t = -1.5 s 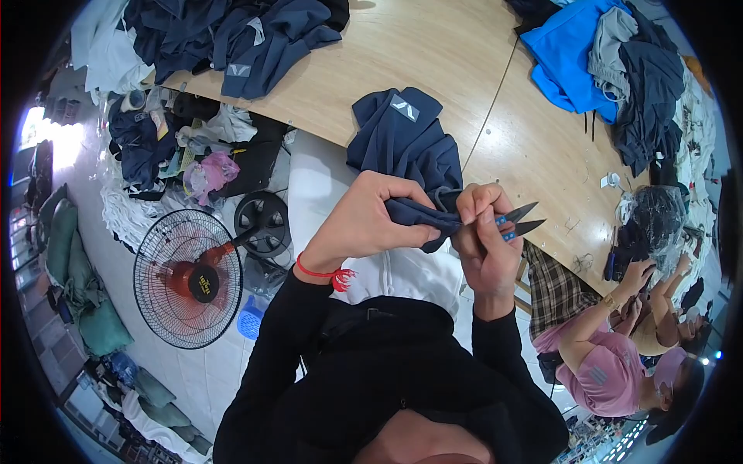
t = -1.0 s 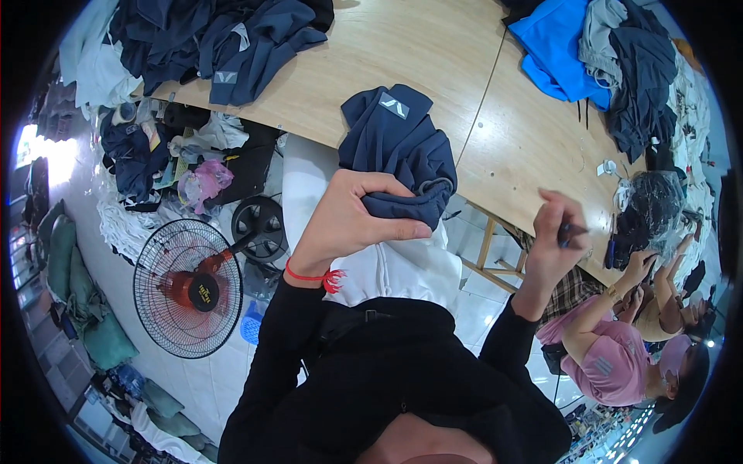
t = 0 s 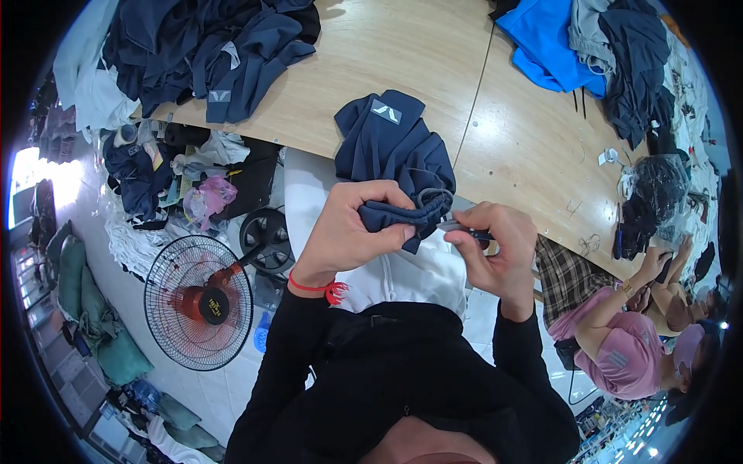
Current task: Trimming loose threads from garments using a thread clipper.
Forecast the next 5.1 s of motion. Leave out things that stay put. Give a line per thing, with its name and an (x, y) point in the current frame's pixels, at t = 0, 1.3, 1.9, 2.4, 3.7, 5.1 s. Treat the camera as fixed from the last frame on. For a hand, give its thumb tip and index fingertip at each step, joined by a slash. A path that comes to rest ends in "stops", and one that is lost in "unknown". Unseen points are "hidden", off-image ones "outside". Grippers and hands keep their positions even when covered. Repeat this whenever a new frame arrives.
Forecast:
navy blue shorts with logo: (395, 160) (399, 158) (401, 159) (399, 160) (381, 164) (379, 162)
blue thread clipper: (470, 232) (488, 225) (497, 250) (533, 219) (543, 162) (556, 153)
left hand: (407, 231)/(408, 220) (406, 232)/(408, 220) (416, 236)/(420, 223) (393, 204)/(392, 194) (334, 175)/(333, 167) (320, 172)/(323, 165)
right hand: (442, 233)/(464, 222) (446, 230)/(471, 199) (460, 232)/(464, 232) (487, 192)/(503, 161) (534, 164)/(549, 151) (522, 166)/(522, 179)

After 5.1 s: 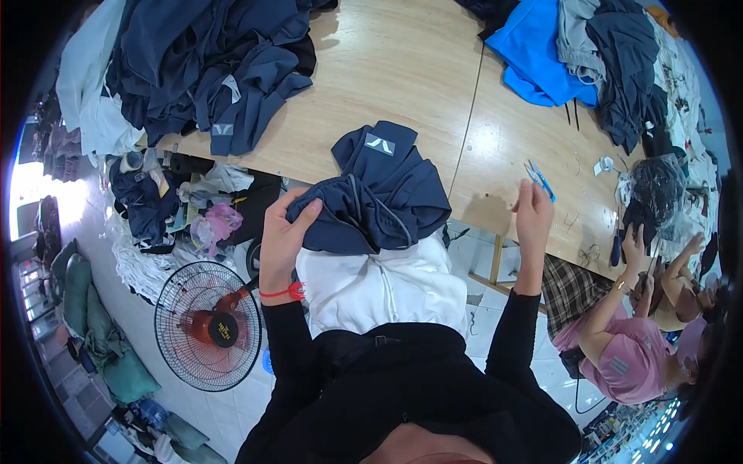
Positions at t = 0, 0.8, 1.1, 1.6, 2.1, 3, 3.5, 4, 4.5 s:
navy blue shorts with logo: (377, 191) (392, 193) (387, 190) (388, 188) (423, 192) (402, 187) (426, 194) (410, 106) (397, 131)
left hand: (322, 204)/(324, 197) (348, 237)/(365, 208) (324, 217)/(332, 190) (328, 203)/(320, 188) (379, 264)/(386, 220) (295, 219)/(284, 194) (223, 145)/(210, 126) (311, 179)/(282, 162) (360, 212)/(345, 195)
right hand: (517, 186)/(518, 198) (435, 233)/(443, 203) (426, 242)/(444, 201) (461, 204)/(470, 195) (507, 187)/(523, 183) (523, 198)/(548, 189) (601, 137)/(619, 110) (548, 176)/(560, 147) (481, 189)/(485, 175)

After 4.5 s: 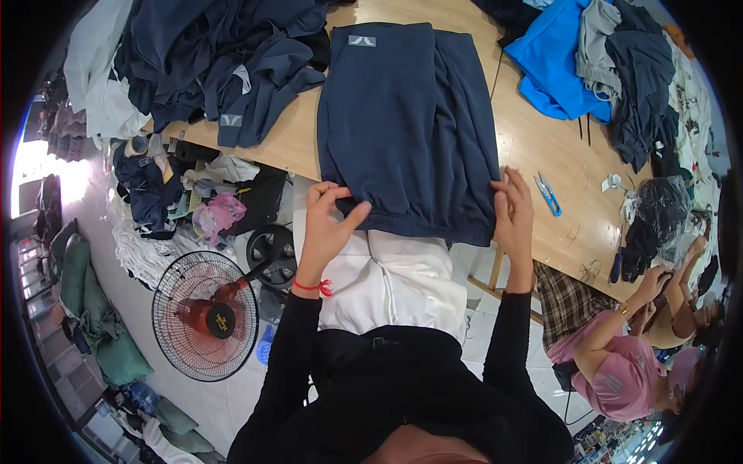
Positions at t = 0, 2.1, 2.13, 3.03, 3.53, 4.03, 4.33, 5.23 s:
navy blue shorts with logo: (409, 133) (408, 133) (408, 133) (408, 133) (408, 133) (408, 133) (408, 133) (418, 109)
left hand: (367, 213)/(352, 195) outside outside (191, 460)/(193, 461) (182, 452)/(183, 452) (178, 445)/(179, 445) (181, 442)/(181, 441) (326, 87)/(333, 71)
right hand: (490, 198)/(495, 184) (498, 181)/(504, 170) stops

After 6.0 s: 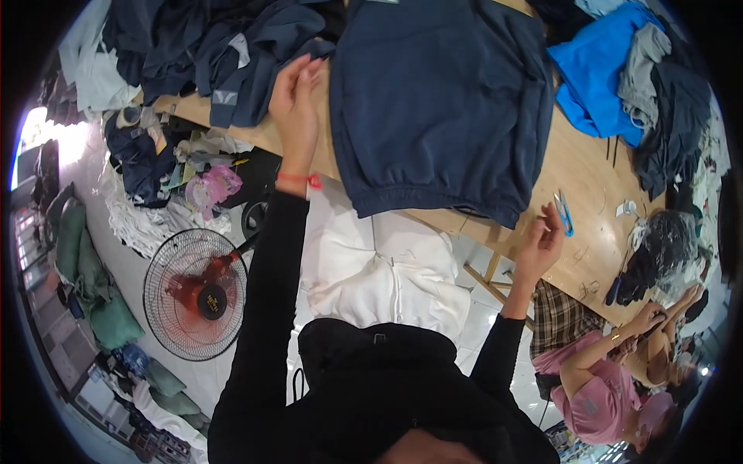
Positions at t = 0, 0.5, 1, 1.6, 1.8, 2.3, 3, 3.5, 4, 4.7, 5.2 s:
navy blue shorts with logo: (439, 107) (440, 101) (437, 104) (443, 93) (447, 96) (435, 109) (429, 184) (430, 183) (419, 179) (418, 188) (414, 189)
left hand: (310, 73)/(315, 61) (364, 193)/(361, 192) (400, 206)/(416, 194) (423, 201)/(457, 181) (417, 220)/(444, 204) (392, 189)/(396, 156) (372, 151)/(369, 145) (445, 235)/(458, 212) outside (392, 224)/(391, 198) (396, 203)/(407, 177)
right hand: (536, 217)/(551, 205) (498, 227)/(508, 215) (493, 229)/(496, 217) (423, 179)/(426, 158) (421, 166)/(427, 134) (505, 189)/(533, 168) (525, 220)/(525, 218) (535, 225)/(530, 224) (538, 214)/(535, 215) (486, 263)/(482, 259) (473, 286)/(479, 273)

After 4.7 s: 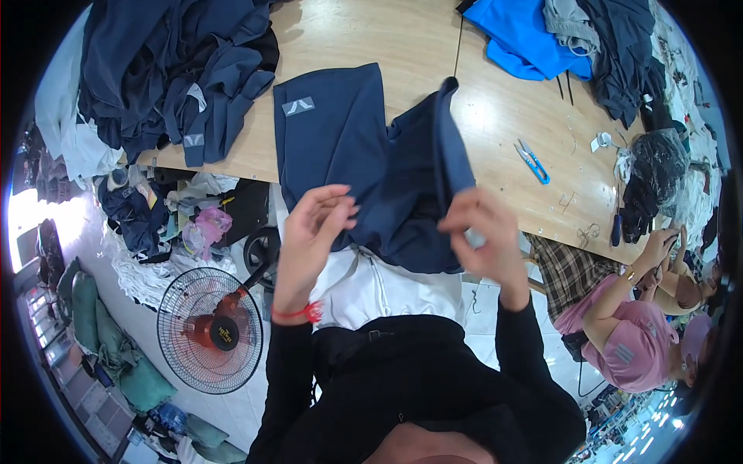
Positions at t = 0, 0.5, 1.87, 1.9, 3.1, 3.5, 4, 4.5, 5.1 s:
navy blue shorts with logo: (377, 174) (380, 180) (370, 212) (372, 212) (372, 188) (368, 183) (361, 175) (358, 180) (370, 188)
left hand: (352, 208)/(349, 186) (360, 193)/(365, 166) (313, 217)/(322, 214) (312, 216)/(321, 214) (256, 204)/(298, 176) (321, 236)/(370, 178) (378, 205)/(390, 190) (368, 220)/(358, 193) (345, 219)/(342, 194)
right hand: (458, 224)/(450, 220) (459, 256)/(459, 239) (503, 235)/(496, 231) (506, 237)/(498, 234) (499, 249)/(484, 173) (498, 224)/(490, 171) (423, 259)/(420, 216) (440, 241)/(435, 227) (498, 226)/(506, 209)

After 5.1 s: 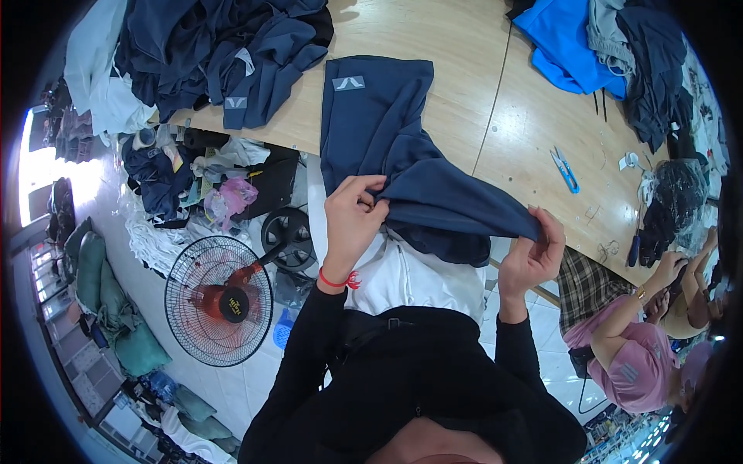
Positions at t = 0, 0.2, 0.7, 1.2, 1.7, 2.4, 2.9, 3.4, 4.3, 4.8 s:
navy blue shorts with logo: (412, 172) (408, 171) (407, 167) (409, 168) (411, 166) (403, 159) (423, 146) (436, 167) stops
left hand: (382, 200)/(382, 174) (349, 177)/(343, 159) (349, 180)/(350, 153) (391, 194)/(382, 158) (379, 188)/(362, 178) (423, 197)/(417, 187) (333, 86)/(324, 81) (360, 160)/(358, 158) (405, 217)/(393, 200) (384, 200)/(380, 195)
right hand: (529, 225)/(540, 209) (530, 221)/(543, 209) (518, 207)/(523, 190) (537, 203)/(544, 179) (480, 217)/(543, 178) (491, 194)/(527, 160) (531, 135)/(545, 114) (454, 185)/(455, 152) (412, 201)/(416, 183) (412, 206)/(413, 176)

